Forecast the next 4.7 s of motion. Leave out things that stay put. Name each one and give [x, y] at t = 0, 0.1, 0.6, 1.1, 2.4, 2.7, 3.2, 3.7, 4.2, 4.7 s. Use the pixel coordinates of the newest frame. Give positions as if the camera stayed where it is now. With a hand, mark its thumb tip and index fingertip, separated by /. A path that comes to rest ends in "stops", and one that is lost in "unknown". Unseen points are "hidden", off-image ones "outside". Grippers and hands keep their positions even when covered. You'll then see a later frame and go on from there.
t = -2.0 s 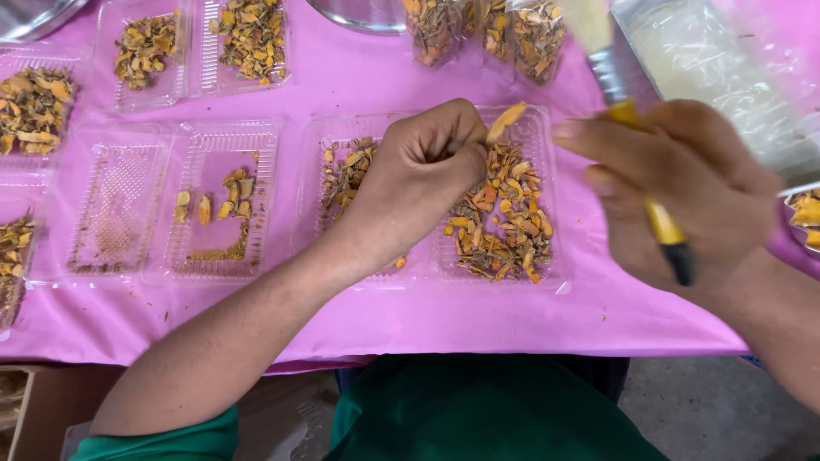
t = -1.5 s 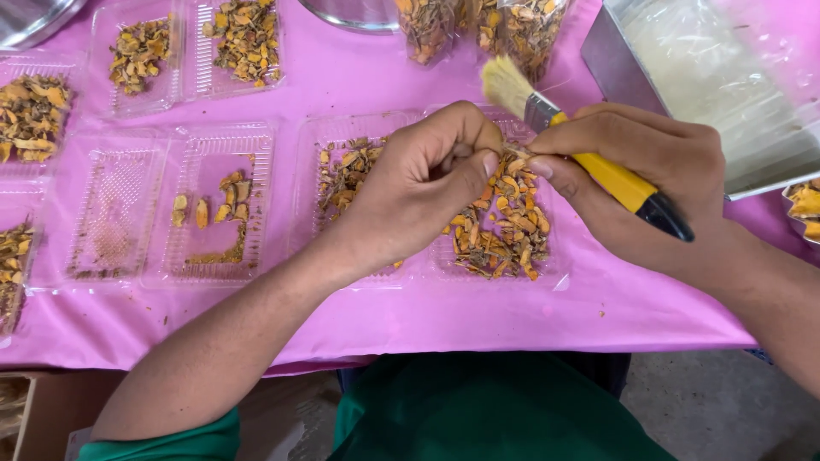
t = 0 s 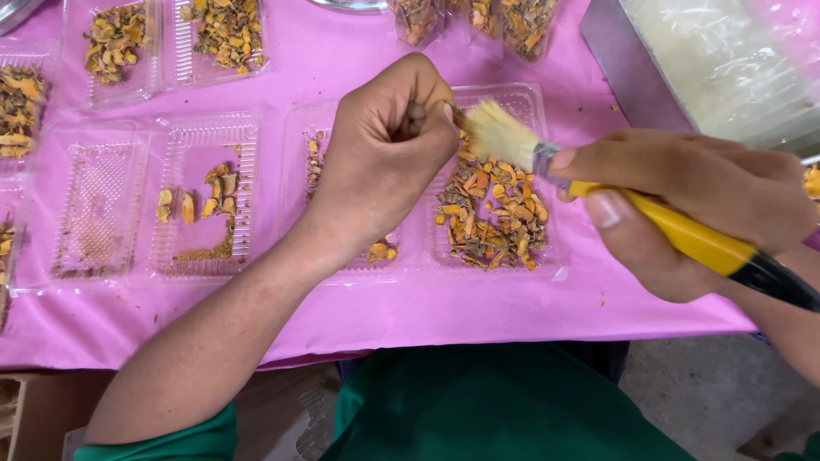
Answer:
yellow-handled paintbrush: [615, 199] [622, 192] [604, 197] [602, 195] [527, 185] [535, 183] [557, 158] [569, 145] [552, 157] [560, 156]
long dried turmeric slice: [459, 117] [460, 118] hidden hidden [152, 193] stops
small dried turmeric slice: hidden hidden hidden hidden hidden hidden [492, 184] [498, 171] [494, 170] [465, 152]
left hand: [447, 124]/[434, 141] [449, 133]/[429, 144] [462, 135]/[427, 147] [454, 132]/[424, 144] [283, 122]/[251, 113] [462, 157]/[438, 175] [485, 191]/[459, 204] [477, 177]/[441, 191] [485, 169]/[467, 192] [458, 166]/[439, 172]
right hand: [601, 186]/[570, 161] [617, 202]/[576, 157] [600, 207]/[570, 166] [594, 197]/[570, 166] [499, 261]/[514, 245] [525, 235]/[504, 238] [503, 191]/[504, 187] [511, 181]/[511, 179] [495, 187]/[507, 183] [529, 179]/[511, 141]

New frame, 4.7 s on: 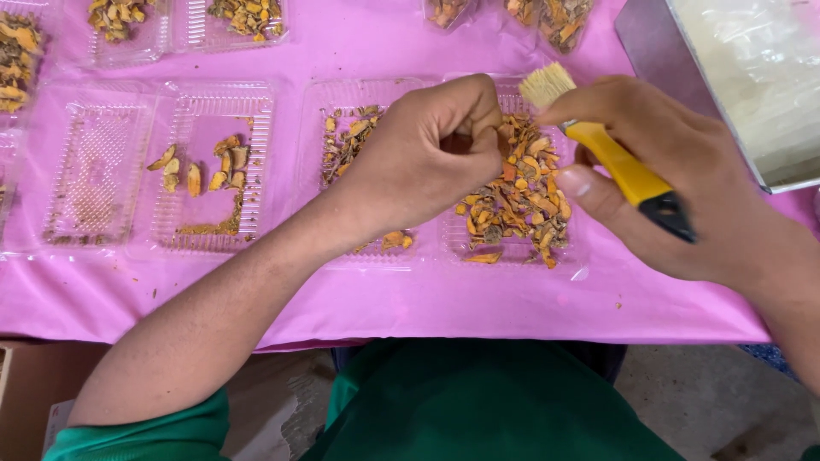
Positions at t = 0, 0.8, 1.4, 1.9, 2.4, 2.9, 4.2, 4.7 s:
yellow-handled paintbrush: [605, 149] [631, 179] [645, 177] [594, 151] [592, 158] [651, 203] [585, 162] [659, 120]
small dried turmeric slice: [501, 138] [496, 118] [493, 120] [533, 166] [531, 168] [510, 115] hidden [187, 136]
left hand: [491, 153]/[474, 157] [485, 120]/[454, 134] [481, 117]/[449, 133] [506, 160]/[499, 181] [507, 175]/[497, 184] [477, 127]/[462, 140] [221, 99]/[189, 106] [527, 139]/[516, 155]
right hand: [570, 170]/[553, 129] [613, 205]/[592, 158] [624, 188]/[590, 199] [534, 171]/[538, 165] [529, 169]/[536, 168] [602, 168]/[574, 170] [627, 222]/[563, 218] [569, 148]/[579, 147]

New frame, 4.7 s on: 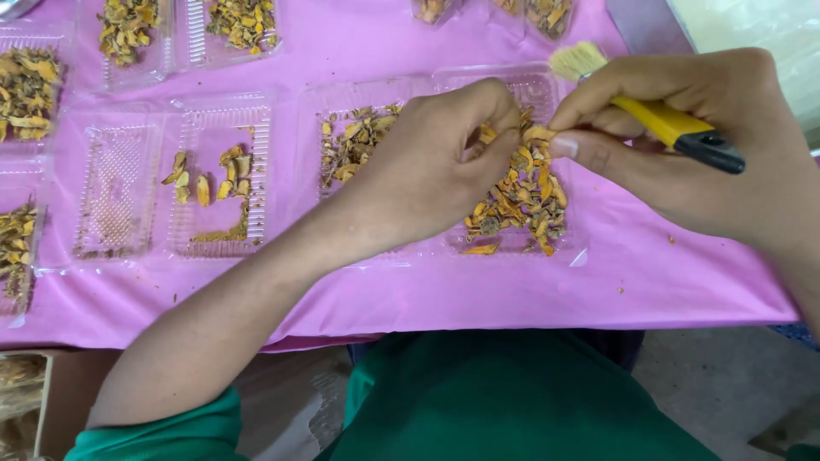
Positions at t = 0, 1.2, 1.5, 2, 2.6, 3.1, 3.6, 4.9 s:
yellow-handled paintbrush: [638, 108] [613, 162] [612, 186] [561, 132] [576, 134] [638, 141] [625, 163] [586, 109]
oval dried turmeric slice: [539, 133] [470, 102] [467, 99] [506, 145] [513, 149] [479, 122] [441, 94] [205, 130]
left hand: [508, 136]/[497, 153] [466, 120]/[449, 135] [462, 116]/[452, 132] [496, 154]/[508, 167] [502, 158]/[487, 173] [471, 145]/[445, 151] [433, 118]/[418, 127] [494, 108]/[492, 125]
right hand: [550, 141]/[561, 140] [687, 106]/[608, 109] [587, 155]/[549, 154] [520, 151]/[519, 142] [518, 145]/[526, 149] [617, 160]/[595, 101] [577, 140]/[556, 136] [528, 144]/[517, 140]

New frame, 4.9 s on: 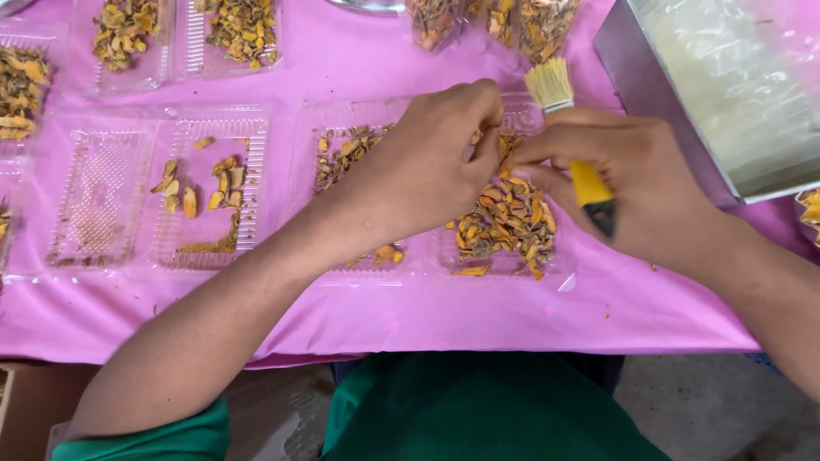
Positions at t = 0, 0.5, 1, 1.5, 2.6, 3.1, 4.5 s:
yellow-handled paintbrush: [573, 147] [585, 149] [664, 152] [637, 195] [578, 157] [598, 157] [594, 229]
bright orange turmeric slice: [505, 168] [509, 151] [495, 144] [476, 116] [505, 166] [512, 165] [459, 110]
left hand: [487, 140]/[484, 156] [495, 158]/[483, 178] [486, 163]/[458, 165] [469, 142]/[451, 150] [497, 161]/[497, 179] [508, 173]/[490, 188] [458, 123]/[430, 142]
right hand: [518, 176]/[508, 172] [515, 157]/[513, 148] [606, 147]/[605, 150] [612, 181]/[559, 150] [517, 161]/[523, 160] [516, 167]/[532, 164] [549, 214]/[520, 189]

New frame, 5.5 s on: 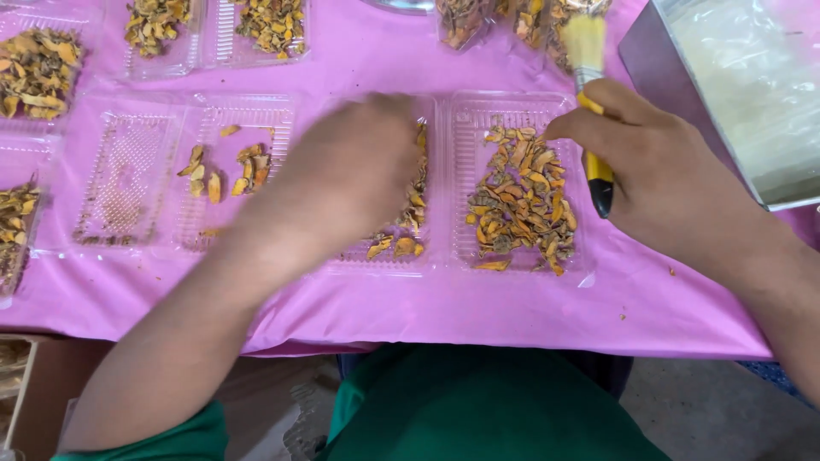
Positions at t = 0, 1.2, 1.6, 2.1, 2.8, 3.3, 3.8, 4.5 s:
yellow-handled paintbrush: [593, 115] [597, 133] [620, 128] [621, 133] [617, 143] [639, 192] [658, 182] [662, 110]
yellow dried turmeric slice: hidden [548, 155] [582, 165] [603, 156] [584, 148] [555, 110] [546, 120] [606, 115]
left hand: [376, 155]/[388, 159] [524, 157]/[512, 174] [577, 163]/[524, 165] [570, 168]/[551, 179] [544, 160]/[536, 167] [526, 116]/[501, 128] [527, 106]/[500, 122] [556, 123]/[551, 140]
right hand: [613, 166]/[558, 137] [557, 162]/[549, 151] [565, 161]/[568, 158] [561, 165]/[573, 166] [557, 157]/[567, 155] [644, 174]/[611, 181] [677, 166]/[611, 164] [600, 134]/[596, 123]

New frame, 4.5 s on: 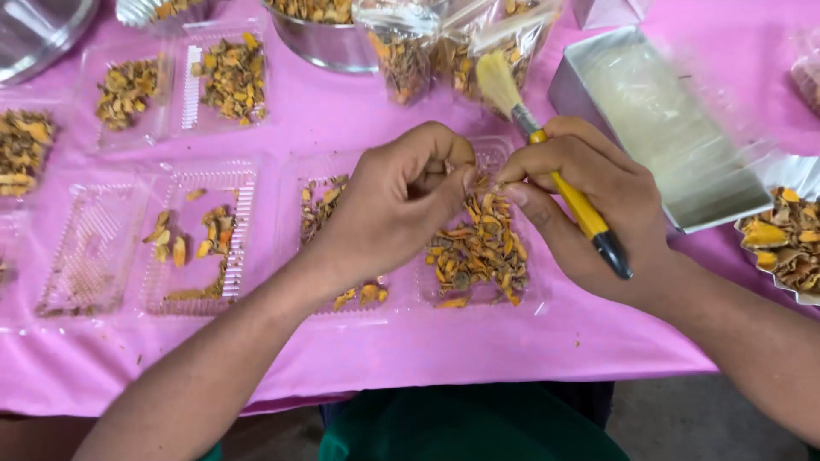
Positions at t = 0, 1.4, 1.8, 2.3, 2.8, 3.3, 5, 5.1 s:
yellow-handled paintbrush: [555, 164] [615, 193] [560, 236] [564, 165] [525, 185] [513, 193] [570, 239] [573, 221]
yellow dried turmeric slice: [484, 183] [473, 141] [463, 125] [344, 170] [256, 202] [190, 227] stops
left hand: [474, 177]/[472, 193] [467, 154]/[455, 183] [456, 137]/[463, 160] [190, 216]/[202, 209] [300, 177]/[284, 192] [446, 171]/[441, 193] [436, 180]/[437, 187] [435, 180]/[430, 191]
right hand: [508, 187]/[505, 177] [597, 183]/[579, 149] [531, 222]/[510, 202] [587, 208]/[510, 188] [502, 234]/[495, 234] [525, 228]/[496, 225] [569, 235]/[533, 198] [577, 228]/[542, 185]

